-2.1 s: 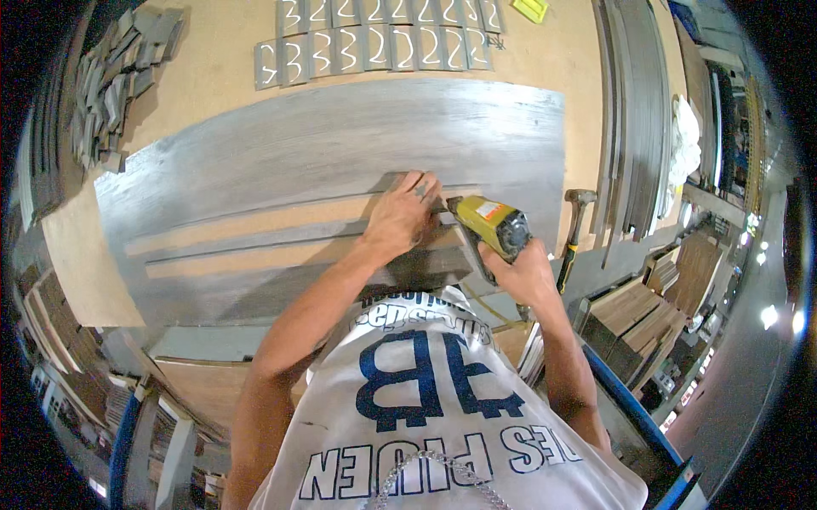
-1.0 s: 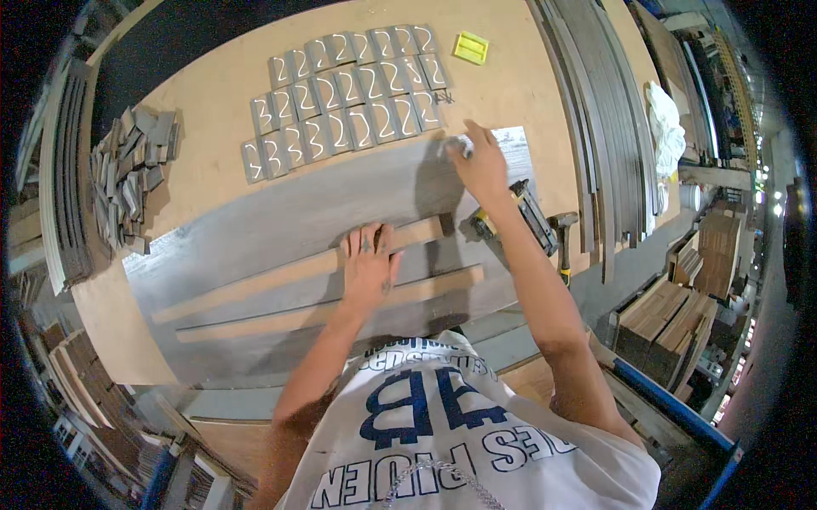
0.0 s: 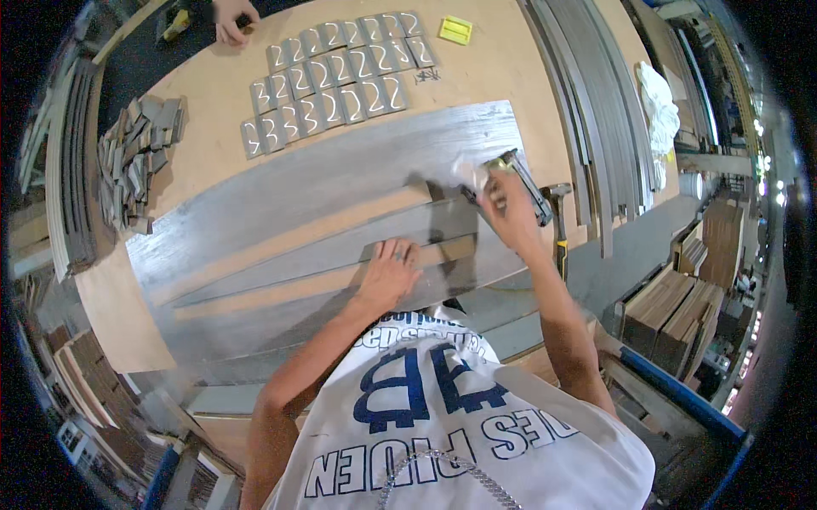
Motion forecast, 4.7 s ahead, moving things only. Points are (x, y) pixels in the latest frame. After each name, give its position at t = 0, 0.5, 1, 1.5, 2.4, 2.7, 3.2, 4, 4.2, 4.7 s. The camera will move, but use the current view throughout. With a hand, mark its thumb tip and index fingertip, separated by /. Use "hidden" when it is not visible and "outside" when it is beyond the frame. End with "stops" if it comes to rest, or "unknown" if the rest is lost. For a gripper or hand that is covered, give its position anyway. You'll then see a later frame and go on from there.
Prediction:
long wooden strip: (322, 282) (307, 284) (309, 277) stops
small gray block with glue: (467, 175) (427, 239) (429, 242) (426, 241) (419, 241) (425, 240) hidden hidden hidden hidden
left hand: (421, 278)/(411, 248) (394, 288)/(387, 256) (405, 273)/(399, 244) (405, 274)/(398, 245) (395, 272)/(389, 242) (395, 274)/(388, 238) (407, 269)/(410, 231) stops
right hand: (482, 199)/(493, 176) (447, 253)/(447, 227) (443, 261)/(437, 234) (439, 268)/(435, 236) (437, 258)/(433, 239) (440, 262)/(437, 236) (434, 273)/(449, 235) (435, 272)/(442, 245) (436, 270)/(442, 244) (432, 261)/(441, 236)

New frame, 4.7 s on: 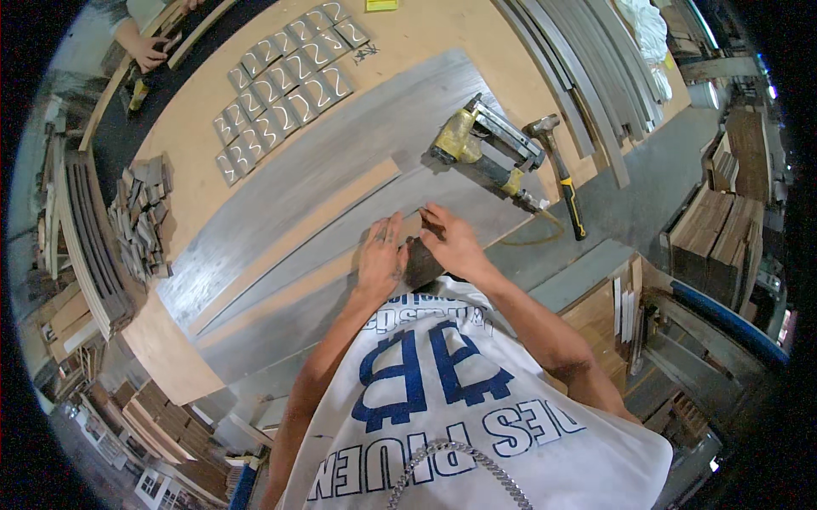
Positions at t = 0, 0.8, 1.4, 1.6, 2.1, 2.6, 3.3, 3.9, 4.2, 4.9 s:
yellow pneumatic nail gun: (480, 143) (480, 143) (493, 141) (476, 210) (456, 223) (457, 226) (462, 242) (431, 252) (427, 250) (435, 259)
left hand: (405, 247)/(397, 211) (404, 248)/(400, 213) (416, 245)/(406, 218) (415, 247)/(404, 216) (409, 256)/(406, 213) (411, 260)/(405, 213) (397, 254)/(388, 216) (400, 264)/(391, 226) (400, 260)/(391, 227) (401, 254)/(389, 226)
right hand: (423, 234)/(430, 206) (424, 233)/(430, 209) (491, 159)/(514, 126) (487, 232)/(484, 219) (454, 242)/(459, 234) (457, 245)/(460, 227) (460, 260)/(469, 248) (431, 279)/(439, 256) (425, 276)/(436, 254) (434, 286)/(445, 265)

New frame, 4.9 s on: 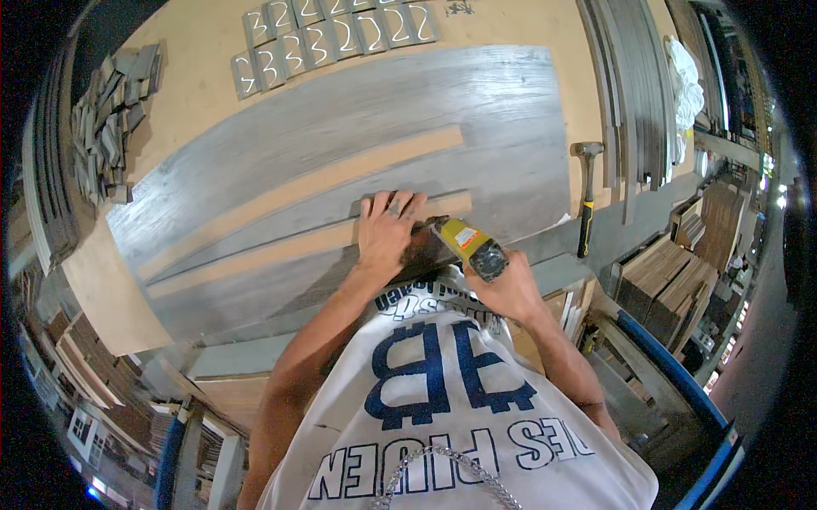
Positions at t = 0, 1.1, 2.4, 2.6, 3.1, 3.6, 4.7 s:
yellow pneumatic nail gun: (471, 246) (524, 158) (524, 158) (524, 158) (524, 158) (539, 127) (561, 134)
long wooden strip: (294, 189) (238, 243) (235, 223) (149, 234) (324, 204) (292, 178) (291, 189)
long wooden strip: (306, 242) (240, 266) (228, 257) (149, 289) (335, 242) (299, 240) (299, 240)
left hand: (421, 229)/(418, 195) (321, 239)/(346, 229) (290, 230)/(287, 208) (272, 258)/(247, 244) (233, 292)/(225, 274) (330, 192)/(321, 163) (355, 194)/(351, 157)
right hand: (466, 274)/(476, 253) (402, 236)/(367, 186) (353, 250)/(348, 207) (334, 276)/(318, 223) (459, 150)/(441, 144) (526, 159)/(539, 139) (437, 51)/(453, 12)

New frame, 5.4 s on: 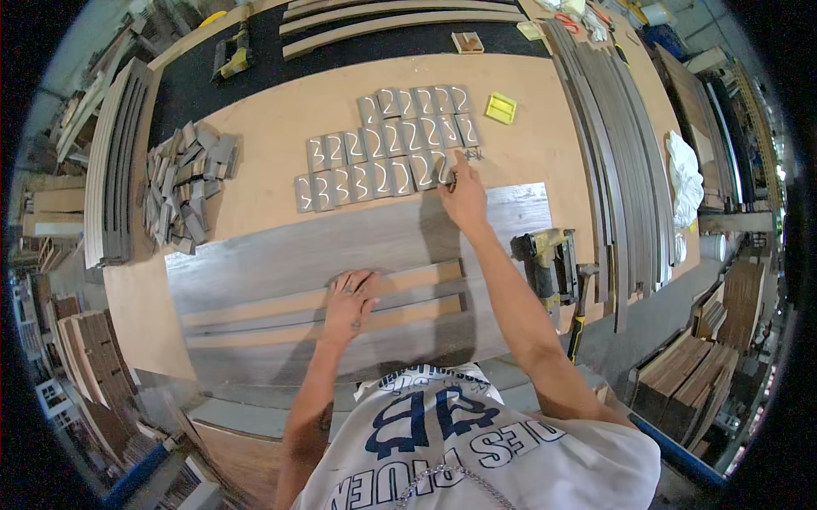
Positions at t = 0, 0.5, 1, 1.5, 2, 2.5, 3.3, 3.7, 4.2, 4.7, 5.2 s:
small gray block with glue: (442, 167) (440, 168) (467, 166) (467, 257) (486, 235) (479, 232) (426, 265) stops
left hand: (376, 302)/(376, 276) (376, 302)/(375, 275) (411, 294)/(407, 266) (412, 297)/(403, 270) (404, 296)/(396, 271) (405, 298)/(398, 272) (404, 302)/(396, 274) (406, 298)/(401, 270) stops
right hand: (440, 189)/(459, 154) (435, 186)/(462, 150) (467, 184)/(494, 153) (484, 269)/(497, 232) (471, 271)/(486, 235) (487, 255)/(497, 215) (455, 276)/(452, 235) (454, 283)/(447, 239) (453, 286)/(450, 240) (449, 289)/(443, 244) (446, 288)/(439, 248)

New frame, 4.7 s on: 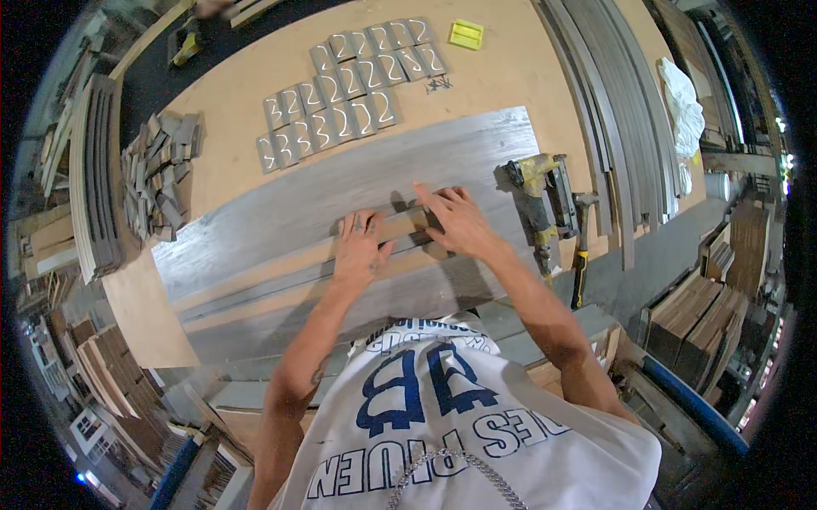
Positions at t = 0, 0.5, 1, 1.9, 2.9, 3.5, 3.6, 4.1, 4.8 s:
yellow pneumatic nail gun: (539, 191) (539, 191) (539, 191) (539, 191) (501, 208) (463, 218) (463, 218) (466, 229) (485, 224)
long wooden strip: (296, 259) (296, 262) (309, 259) (313, 256) (296, 261) stops
left hand: (391, 244)/(379, 215) (388, 244)/(381, 216) (405, 242)/(397, 199) (400, 238)/(394, 198) (409, 235)/(406, 202) (411, 243)/(410, 209) (411, 242)/(412, 208) (411, 240)/(409, 197) (394, 249)/(390, 218)
right hand: (434, 231)/(420, 182) (431, 231)/(415, 187) (430, 242)/(448, 200) (427, 240)/(446, 200) (499, 217)/(502, 216) (452, 230)/(470, 229) (452, 229)/(472, 227) (455, 243)/(476, 240) (470, 239)/(489, 231)

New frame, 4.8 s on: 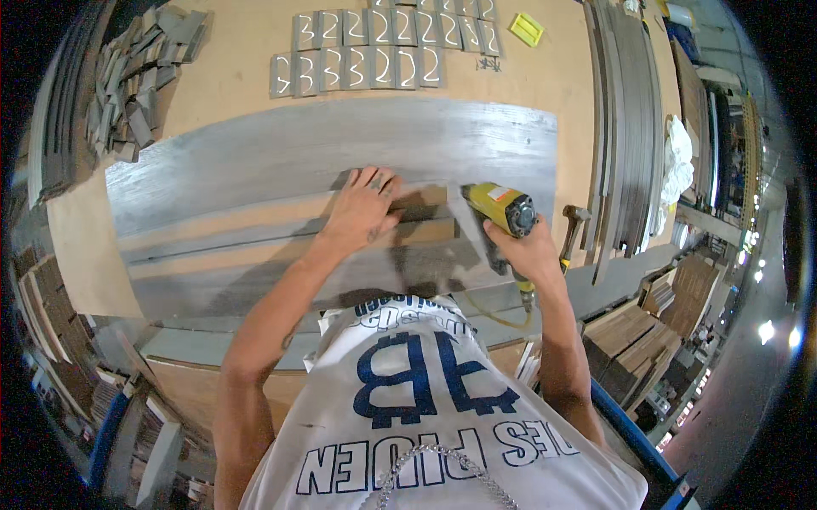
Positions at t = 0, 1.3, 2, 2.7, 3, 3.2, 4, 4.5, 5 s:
yellow pneumatic nail gun: (500, 213) (459, 215) (506, 190) (531, 184) stops
long wooden strip: (288, 249) (288, 249) (288, 249) (283, 250) (281, 247) (284, 246) (298, 266) (299, 270) (303, 258)
small gray block with glue: (430, 68) (430, 68) (430, 68) (430, 68) (431, 64) (436, 71) (440, 228) (422, 234) (421, 229)
left hand: (392, 217)/(395, 183) (398, 212)/(400, 184) (376, 217)/(370, 178) (309, 225)/(278, 199) (305, 231)/(269, 204) (322, 229)/(294, 202) (381, 270)/(380, 239) (387, 275)/(390, 243) (393, 256)/(396, 226)
right hand: (486, 225)/(499, 221) (449, 230)/(463, 229) (490, 206)/(514, 191) (425, 94)/(452, 48) (436, 91)/(461, 51) (430, 89)/(462, 53) (451, 263)/(482, 232) (452, 250)/(443, 213) (439, 253)/(451, 209)

